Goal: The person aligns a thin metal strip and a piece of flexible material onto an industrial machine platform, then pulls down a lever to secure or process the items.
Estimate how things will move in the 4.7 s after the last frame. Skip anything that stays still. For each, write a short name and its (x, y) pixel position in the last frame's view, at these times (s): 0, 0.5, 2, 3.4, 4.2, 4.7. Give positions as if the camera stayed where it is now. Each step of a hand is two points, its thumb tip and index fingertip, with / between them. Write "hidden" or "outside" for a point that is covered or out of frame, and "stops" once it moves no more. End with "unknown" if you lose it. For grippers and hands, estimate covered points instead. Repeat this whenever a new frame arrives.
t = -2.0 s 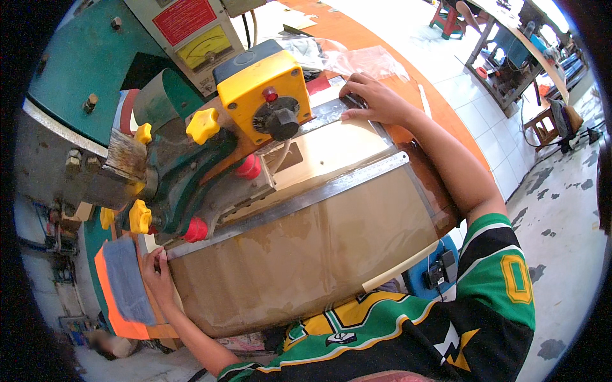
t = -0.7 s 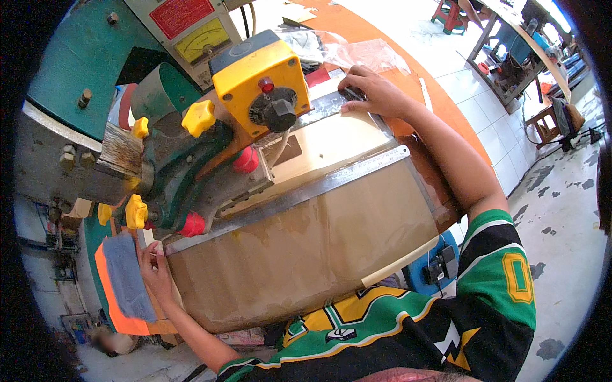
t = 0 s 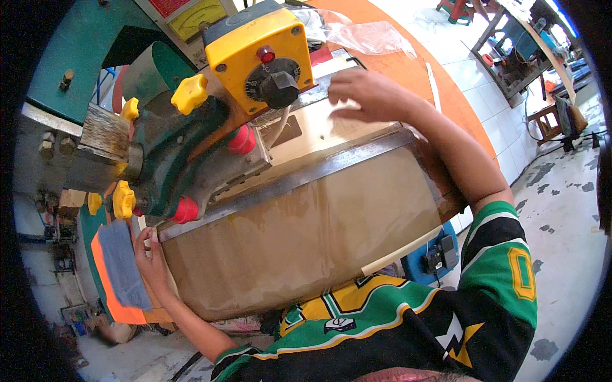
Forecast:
right hand: (335, 116)/(343, 101) (325, 156)/(340, 134) (373, 55)/(383, 38) (365, 59)/(372, 45) stops

